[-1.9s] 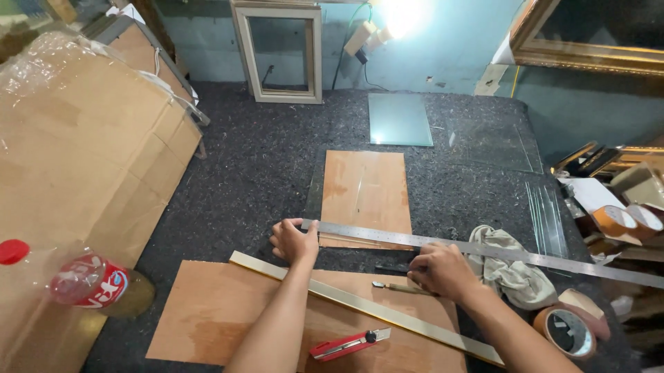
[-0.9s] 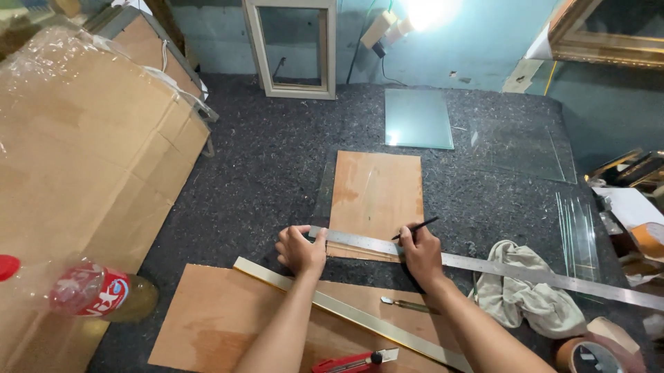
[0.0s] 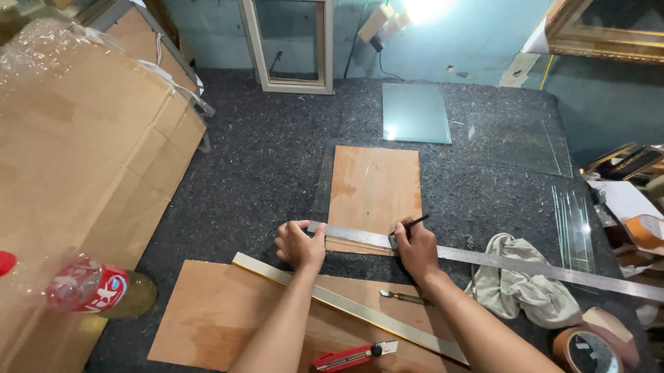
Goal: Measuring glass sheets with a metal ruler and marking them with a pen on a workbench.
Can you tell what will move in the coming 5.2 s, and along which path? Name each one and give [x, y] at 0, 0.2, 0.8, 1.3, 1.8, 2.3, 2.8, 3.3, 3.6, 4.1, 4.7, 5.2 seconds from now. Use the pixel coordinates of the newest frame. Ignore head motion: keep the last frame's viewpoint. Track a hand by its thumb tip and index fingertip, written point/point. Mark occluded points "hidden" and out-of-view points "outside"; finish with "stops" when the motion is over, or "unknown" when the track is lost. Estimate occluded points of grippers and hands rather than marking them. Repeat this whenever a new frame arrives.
long metal ruler: [486, 260] [486, 259] [497, 263] [495, 226] [488, 167] [465, 170] [459, 170] [463, 171] [471, 170] [467, 193] [502, 248] [521, 232]
black pen: [410, 225] [410, 224] [451, 262] [460, 224] [450, 164] [436, 172] [436, 170] [446, 174] [455, 170] [441, 194] [465, 238] [497, 220]
clear glass sheet: [350, 201] [350, 201] [350, 201] [350, 201] [350, 201] [350, 201] [350, 201] [350, 201] [350, 201] [350, 201] [334, 206] [336, 181]
left hand: [322, 227]/[305, 227] [322, 227]/[304, 226] [317, 232]/[308, 222] [303, 237]/[295, 233] [297, 199]/[287, 197] [327, 157]/[311, 156] [327, 158]/[310, 160] [326, 157]/[310, 161] [317, 149]/[305, 151] [338, 196]/[331, 195] [323, 239]/[324, 249] [305, 206]/[305, 193]
right hand: [399, 224]/[401, 232] [399, 223]/[401, 231] [438, 258]/[436, 242] [441, 223]/[440, 207] [441, 176]/[439, 164] [426, 178]/[423, 168] [424, 177]/[422, 165] [432, 179]/[434, 166] [442, 173]/[441, 163] [421, 202]/[422, 185] [442, 235]/[447, 220] [471, 221]/[479, 203]

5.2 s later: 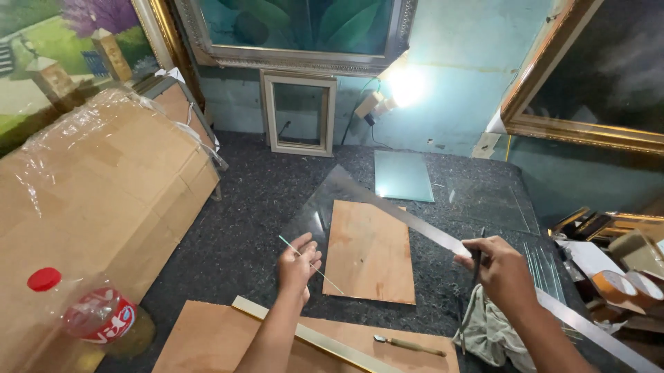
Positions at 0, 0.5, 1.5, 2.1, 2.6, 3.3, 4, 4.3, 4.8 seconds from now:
long metal ruler: [498, 271] [510, 231] [471, 229] [453, 248] [450, 255] stops
black pen: [477, 261] [515, 232] [469, 225] [434, 248] [427, 259] [404, 229] [397, 237] stops
clear glass sheet: [337, 228] [379, 188] [349, 229] [346, 237] [344, 234] [343, 230] [343, 224] stops
left hand: [310, 247]/[310, 236] [336, 217]/[350, 209] [307, 236]/[302, 222] [299, 243]/[292, 229] [299, 246]/[283, 233] stops
right hand: [456, 261]/[462, 247] [488, 229]/[497, 222] [450, 232]/[452, 223] [423, 251]/[421, 244] [415, 261]/[414, 252] [391, 228]/[386, 235] [384, 237]/[385, 241] stops

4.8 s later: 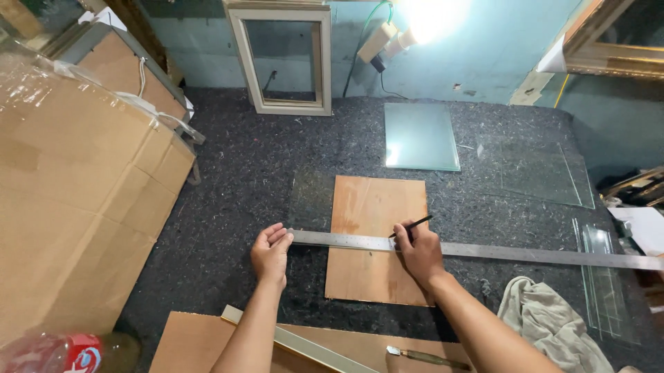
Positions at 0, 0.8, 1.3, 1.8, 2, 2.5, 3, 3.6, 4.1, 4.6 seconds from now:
long metal ruler: [477, 251] [489, 241] [479, 214] [465, 210] [463, 209] [459, 208] stops
black pen: [411, 227] [483, 249] [477, 213] [470, 211] [466, 210] [462, 211] [457, 212] [407, 180] [400, 181] [400, 182]
clear glass sheet: [345, 211] [351, 212] [342, 226] stops
left hand: [293, 237]/[278, 225] [296, 251]/[283, 222] [285, 247]/[277, 232] [297, 197]/[287, 196] [296, 197]/[284, 196] [300, 194]/[284, 196] stops
right hand: [397, 226]/[398, 231] [463, 243]/[459, 230] [458, 220]/[456, 205] [453, 218]/[451, 204] [449, 216]/[447, 204] [443, 215]/[442, 204] [441, 215]/[442, 200] [393, 181]/[390, 188] [386, 183]/[384, 191] [385, 184]/[384, 189]

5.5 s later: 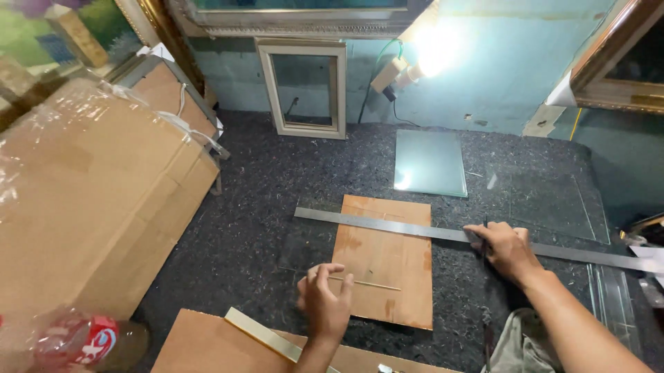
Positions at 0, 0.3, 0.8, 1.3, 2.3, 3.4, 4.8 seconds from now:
long metal ruler: [479, 239] [484, 232] [474, 344] outside outside stops
black pen: [485, 240] [489, 241] [469, 359] outside outside outside outside
cream and gold frame strip: [296, 353] [296, 353] [296, 353] [296, 353] outside [357, 269] [370, 244]
left hand: [348, 277]/[342, 272] [333, 287]/[330, 278] [336, 353]/[331, 324] outside [312, 371]/[331, 359] [313, 266]/[332, 242] [370, 250]/[376, 221]
right hand: [476, 242]/[466, 228] [480, 245]/[465, 226] [453, 356]/[437, 331] outside outside [364, 347]/[376, 318] [363, 303]/[380, 279]

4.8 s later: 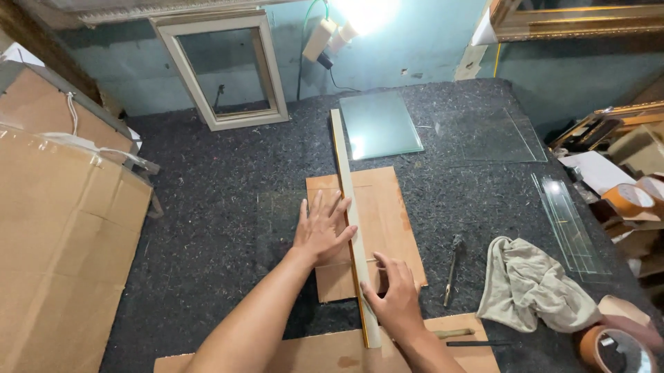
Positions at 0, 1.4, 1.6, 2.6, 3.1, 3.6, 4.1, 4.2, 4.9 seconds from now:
small dark brush: [452, 269] [452, 269] [452, 269] [452, 269] [464, 263] [380, 259] [371, 214] [375, 236] [451, 256]
left hand: [354, 228]/[350, 198] [353, 229]/[348, 198] [353, 229]/[348, 198] [359, 256]/[351, 201] [364, 261]/[351, 201] [361, 258]/[350, 196] [362, 255]/[350, 198] [363, 255]/[351, 200] [366, 260]/[351, 203]
right hand: [364, 283]/[374, 254] [350, 301]/[362, 260] [350, 301]/[362, 260] [420, 265]/[426, 264] [461, 282]/[469, 288] [384, 278]/[381, 267] [370, 220]/[372, 218] [376, 246]/[380, 244] [435, 337]/[428, 311]

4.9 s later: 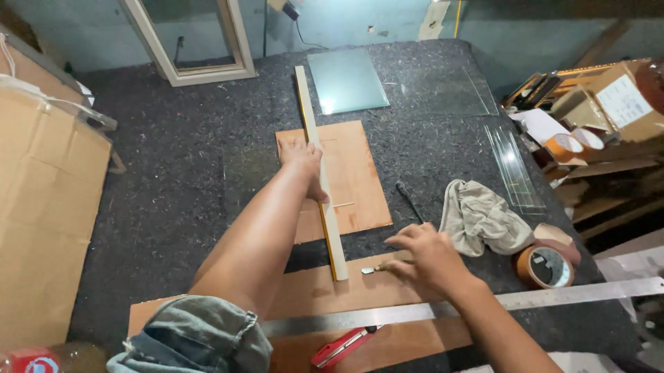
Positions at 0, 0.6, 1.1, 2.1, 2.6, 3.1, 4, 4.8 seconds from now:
wooden-handled glass cutter: [392, 265] [399, 247] [361, 196] [320, 122] [343, 202] [341, 190] [318, 125] [318, 124]
left hand: [331, 203]/[317, 153] [331, 202]/[317, 153] [326, 202]/[320, 151] [308, 156]/[315, 141] [321, 185]/[318, 150] [318, 182]/[320, 147] [307, 167]/[315, 143] [311, 183]/[316, 145]
right hand: [394, 265]/[389, 244] [397, 253]/[399, 247] [366, 200]/[360, 192] [323, 123]/[328, 132] [353, 213]/[352, 216] [347, 193]/[349, 202] [324, 126]/[333, 135] [321, 122]/[333, 130]

